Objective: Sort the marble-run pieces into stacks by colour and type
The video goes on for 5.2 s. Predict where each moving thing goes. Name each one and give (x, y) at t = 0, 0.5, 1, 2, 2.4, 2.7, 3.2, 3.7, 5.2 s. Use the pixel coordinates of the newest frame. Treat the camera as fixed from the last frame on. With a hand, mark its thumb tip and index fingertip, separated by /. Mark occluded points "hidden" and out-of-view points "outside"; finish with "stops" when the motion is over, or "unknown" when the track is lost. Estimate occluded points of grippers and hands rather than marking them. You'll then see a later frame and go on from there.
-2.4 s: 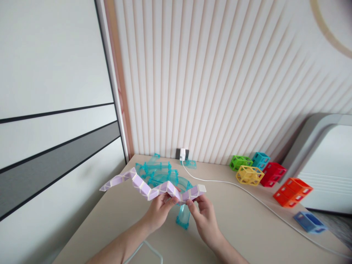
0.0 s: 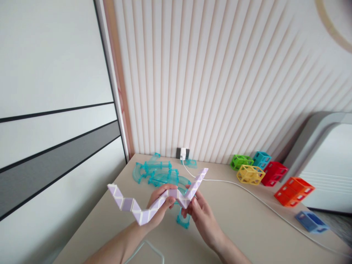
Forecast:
purple and white snake puzzle: (163, 198) (168, 197) (171, 196) (180, 202) (181, 200) (183, 200) (186, 203) (183, 196) (179, 199)
left hand: (173, 196)/(176, 190) (176, 194)/(180, 190) (175, 197)/(180, 191) (175, 194)/(178, 214) (179, 201)/(182, 208) (181, 207)/(184, 207) (182, 204)/(181, 217) (178, 195)/(178, 198) (185, 204)/(186, 193)
right hand: (195, 196)/(186, 188) (187, 202)/(188, 194) (185, 205)/(188, 196) (193, 210)/(188, 213) unknown

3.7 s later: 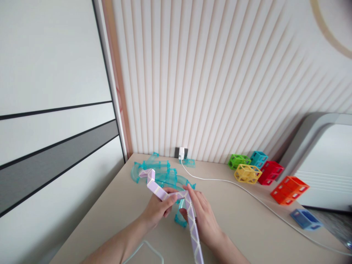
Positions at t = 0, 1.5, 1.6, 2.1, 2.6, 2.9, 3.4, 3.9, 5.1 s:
purple and white snake puzzle: (181, 195) (177, 198) (179, 194) (199, 184) (206, 189) (208, 191) (198, 192) (212, 187) (197, 205)
left hand: (176, 194)/(177, 197) (183, 203)/(185, 192) (185, 198)/(186, 188) (182, 181)/(182, 177) (185, 194)/(184, 187) (186, 198)/(186, 191) (186, 202)/(188, 196) (184, 189)/(184, 185) (183, 189)/(183, 184)
right hand: (184, 208)/(186, 188) (197, 188)/(191, 195) (197, 186)/(191, 189) (208, 184)/(205, 181) (198, 190)/(198, 184) (201, 189)/(196, 186) (206, 186)/(196, 188) (210, 184)/(202, 183) (193, 204)/(194, 195)

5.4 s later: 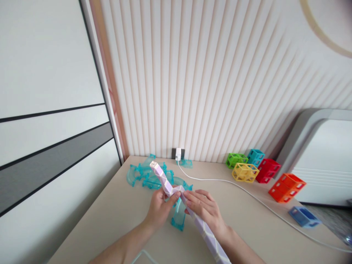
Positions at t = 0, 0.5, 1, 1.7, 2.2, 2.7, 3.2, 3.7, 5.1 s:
purple and white snake puzzle: (194, 213) (198, 209) (197, 212) (219, 189) (229, 190) (231, 205) (199, 222) (202, 228) (238, 196)
left hand: (179, 191)/(179, 189) (173, 190)/(176, 182) (179, 191)/(179, 186) (183, 204)/(186, 196) (180, 196)/(178, 188) (181, 197)/(181, 191) (179, 193)/(178, 189) (175, 186)/(175, 198) (176, 194)/(180, 196)
right hand: (189, 208)/(185, 201) (191, 204)/(189, 198) (192, 207)/(188, 202) (206, 194)/(202, 191) (208, 190)/(205, 186) (194, 200)/(194, 191) (187, 212)/(187, 201) (190, 216)/(181, 212) (201, 202)/(193, 189)

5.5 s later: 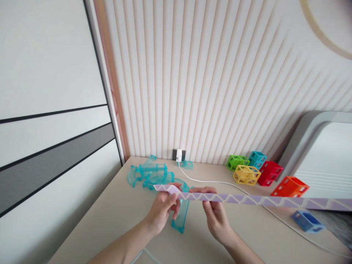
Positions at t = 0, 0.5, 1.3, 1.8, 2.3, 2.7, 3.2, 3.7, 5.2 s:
purple and white snake puzzle: (239, 199) (231, 215) (228, 215) (244, 196) (241, 212) (228, 217) (244, 192) (222, 184) (246, 196)
left hand: (176, 193)/(181, 189) (178, 192)/(179, 189) (170, 183)/(173, 186) (170, 189)/(177, 187) (172, 186)/(178, 184) (176, 186)/(178, 189) (176, 197)/(183, 193) (181, 201)/(181, 189) (185, 200)/(185, 193)
right hand: (206, 199)/(201, 193) (199, 204)/(199, 190) (198, 201)/(201, 196) (201, 195)/(202, 192) (198, 197)/(202, 193) (196, 201)/(199, 197) (204, 192)/(205, 194) (203, 188)/(199, 199) (195, 196)/(199, 188)

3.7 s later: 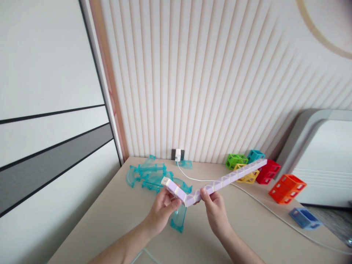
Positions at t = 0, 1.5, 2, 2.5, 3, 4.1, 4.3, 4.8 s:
purple and white snake puzzle: (220, 183) (244, 194) (207, 190) (228, 189) (201, 176) (163, 182) stops
left hand: (179, 200)/(179, 188) (183, 200)/(184, 192) (185, 217)/(188, 207) (171, 207)/(183, 209) (175, 194)/(177, 184) (162, 184)/(163, 174) (162, 185)/(163, 174) (163, 186)/(165, 187)
right hand: (201, 188)/(197, 199) (193, 196)/(197, 187) (200, 195)/(198, 190) (212, 196)/(210, 183) (200, 195)/(196, 191) (201, 187)/(198, 178) (204, 186)/(199, 177) (200, 195)/(199, 185)

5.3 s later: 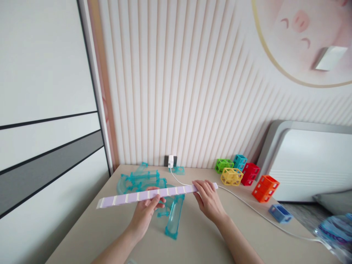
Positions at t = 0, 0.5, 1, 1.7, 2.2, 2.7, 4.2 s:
purple and white snake puzzle: (161, 193) (170, 202) (241, 245) (254, 249) (245, 244) stops
left hand: (159, 194)/(160, 191) (162, 202)/(163, 193) (187, 252)/(191, 236) outside/(202, 248) (161, 194)/(163, 187) (164, 201)/(163, 189) (138, 181)/(139, 181)
right hand: (195, 192)/(191, 182) (195, 200)/(189, 190) (262, 250)/(250, 236) (270, 254)/(260, 240) (190, 203)/(186, 197) (188, 200)/(178, 194) (174, 209)/(168, 203)

